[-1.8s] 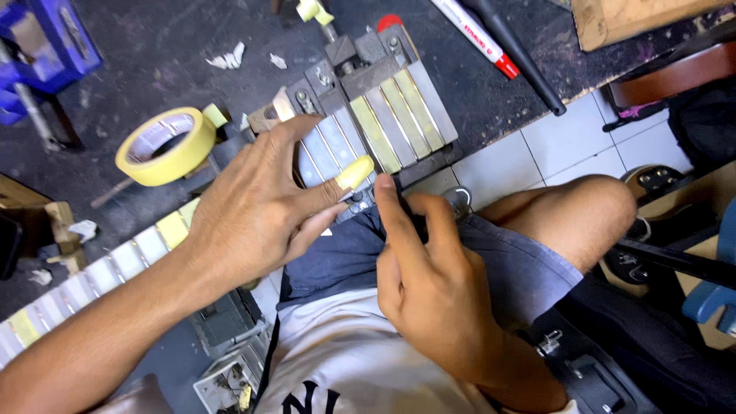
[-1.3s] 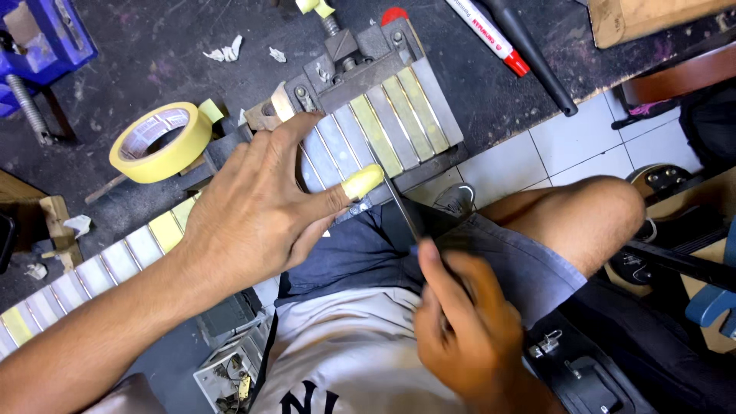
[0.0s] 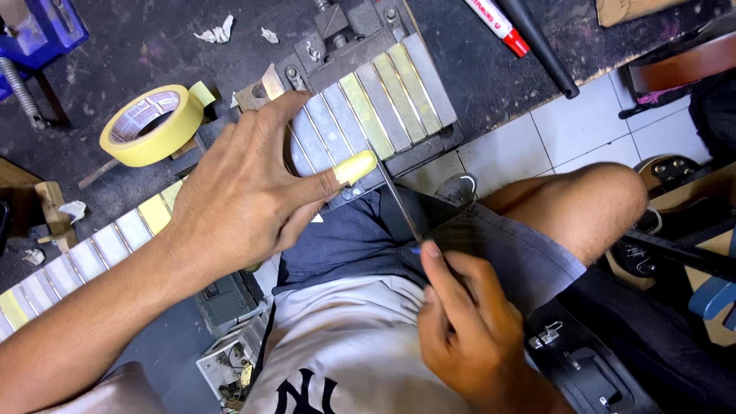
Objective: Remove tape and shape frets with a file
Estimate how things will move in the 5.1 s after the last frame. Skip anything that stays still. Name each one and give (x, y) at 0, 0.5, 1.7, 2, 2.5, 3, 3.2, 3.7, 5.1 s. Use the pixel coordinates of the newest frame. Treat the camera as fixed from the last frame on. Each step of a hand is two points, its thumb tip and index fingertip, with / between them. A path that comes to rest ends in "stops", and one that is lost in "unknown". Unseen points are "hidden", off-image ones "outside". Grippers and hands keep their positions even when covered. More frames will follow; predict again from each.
metal file with black and blue handle: (415, 235) (415, 215) (421, 242) (396, 186) (407, 187) (410, 217) (406, 208) (422, 238) (418, 230)
left hand: (326, 187)/(333, 179) (334, 193)/(330, 183) (329, 192)/(338, 175) (329, 196)/(329, 182) (331, 196)/(331, 181) (330, 198)/(344, 179) (339, 191)/(323, 175) (338, 185)/(348, 139) (334, 196)/(329, 138)
right hand: (435, 280)/(428, 243) (436, 276)/(439, 223) (444, 291)/(436, 231) (422, 252)/(419, 189) (430, 248)/(424, 186) (430, 270)/(430, 221) (424, 264)/(423, 210) (444, 285)/(437, 234) (448, 277)/(444, 220)

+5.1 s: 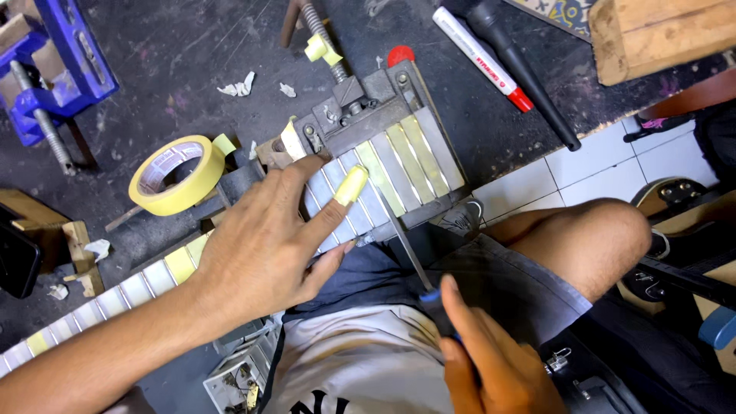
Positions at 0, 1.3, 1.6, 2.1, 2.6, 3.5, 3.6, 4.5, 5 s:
metal file with black and blue handle: (425, 283) (418, 284) (428, 299) (416, 278) (388, 232) (423, 282) (427, 291) (424, 287) (442, 263)
left hand: (345, 246)/(342, 193) (339, 247)/(350, 232) (340, 245)/(343, 233) (339, 243)/(357, 195) (339, 248)/(352, 222) (344, 244)/(346, 230) (343, 241)/(342, 231) (348, 241)/(349, 223) (344, 249)/(355, 229)
right hand: (454, 329)/(450, 274) (432, 345)/(427, 302) (444, 347)/(432, 313) (438, 339)/(419, 291) (403, 299)/(388, 246) (441, 342)/(439, 300) (443, 346)/(443, 304) (437, 337)/(424, 302) (468, 314)/(470, 268)

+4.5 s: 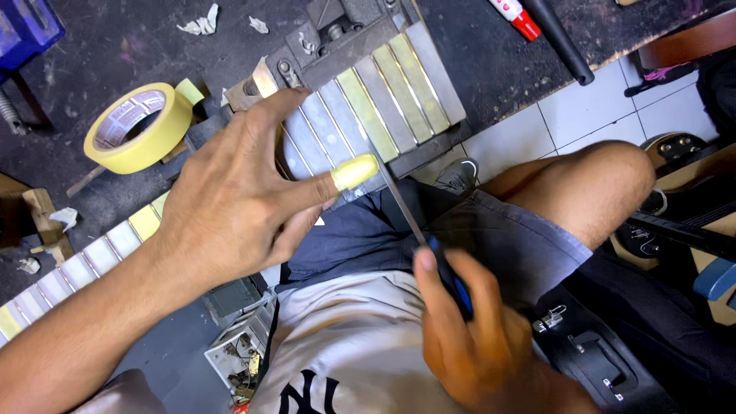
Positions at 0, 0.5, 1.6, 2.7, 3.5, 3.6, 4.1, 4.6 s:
metal file with black and blue handle: (420, 238) (439, 210) (430, 255) (403, 193) (416, 213) (436, 250) (443, 282) (461, 254)
left hand: (334, 192)/(335, 173) (330, 201)/(341, 179) (328, 191)/(336, 184) (334, 195)/(345, 142) (347, 195)/(285, 116) (344, 194)/(286, 118) (353, 194)/(302, 102) (324, 235)/(316, 231)
right hand: (435, 290)/(420, 254) (470, 265)/(471, 214) (452, 300)/(452, 259) (418, 259)/(427, 199) (426, 281)/(432, 210) (456, 300)/(456, 243) (474, 327)/(473, 269) (485, 318)/(485, 262)

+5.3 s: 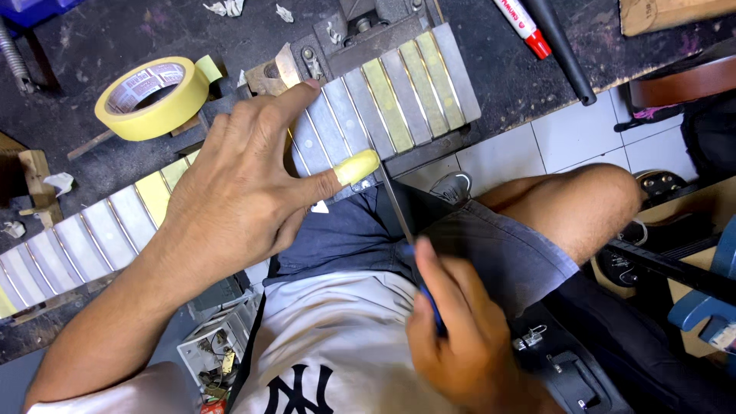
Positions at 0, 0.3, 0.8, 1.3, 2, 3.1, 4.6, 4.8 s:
metal file with black and blue handle: (408, 238) (407, 234) (409, 199) (391, 187) (404, 203) (397, 199) (402, 202) (382, 155)
left hand: (308, 191)/(333, 180) (318, 186)/(339, 170) (321, 189)/(320, 189) (313, 188)/(341, 169) (310, 191)/(338, 182) (322, 172)/(342, 145) (321, 178)/(346, 154) (325, 180)/(355, 128)
right hand: (428, 295)/(426, 245) (420, 289)/(416, 240) (427, 262)/(428, 203) (409, 262)/(405, 212) (432, 267)/(428, 208) (411, 257)/(404, 206) (431, 261)/(415, 214) (402, 233)/(391, 170)

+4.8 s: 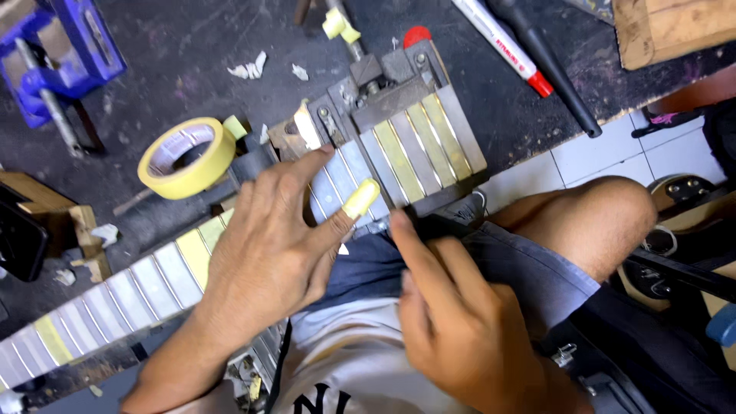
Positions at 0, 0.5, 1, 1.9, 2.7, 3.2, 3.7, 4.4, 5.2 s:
metal file with black and blue handle: (392, 209) (393, 211) (394, 212) (410, 265) (411, 260) (411, 258) (388, 207) (392, 218) (388, 216)
left hand: (341, 229)/(367, 184) (326, 233)/(365, 203) (329, 229)/(361, 192) (350, 239)/(353, 227) (341, 231)/(354, 199) (340, 234)/(362, 193) (343, 232)/(364, 189) (341, 232)/(364, 189) (337, 236)/(347, 195)
right hand: (415, 281)/(401, 224) (418, 282)/(410, 219) (420, 282)/(414, 220) (431, 318)/(432, 276) (422, 313)/(417, 268) (425, 313)/(423, 264) (404, 282)/(402, 219) (402, 289)/(407, 230) (400, 279)/(394, 221)

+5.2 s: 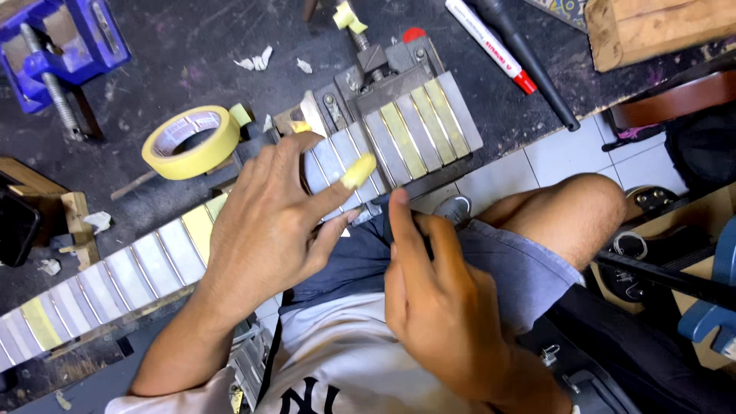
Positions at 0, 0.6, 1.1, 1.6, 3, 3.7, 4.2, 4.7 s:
metal file with black and blue handle: (392, 190) (398, 203) (391, 191) (412, 237) (406, 210) (406, 211) (427, 238) (428, 263)
left hand: (341, 214)/(352, 173) (351, 212)/(361, 176) (349, 207)/(349, 181) (349, 207)/(359, 176) (351, 212)/(368, 200) (345, 208)/(366, 194) (344, 207)/(372, 192) (348, 206)/(361, 197)
right hand: (402, 251)/(398, 194) (413, 268)/(412, 220) (408, 253)/(402, 197) (423, 285)/(422, 240) (422, 275)/(419, 234) (423, 269)/(420, 227) (445, 288)/(449, 240) (439, 307)/(438, 275)

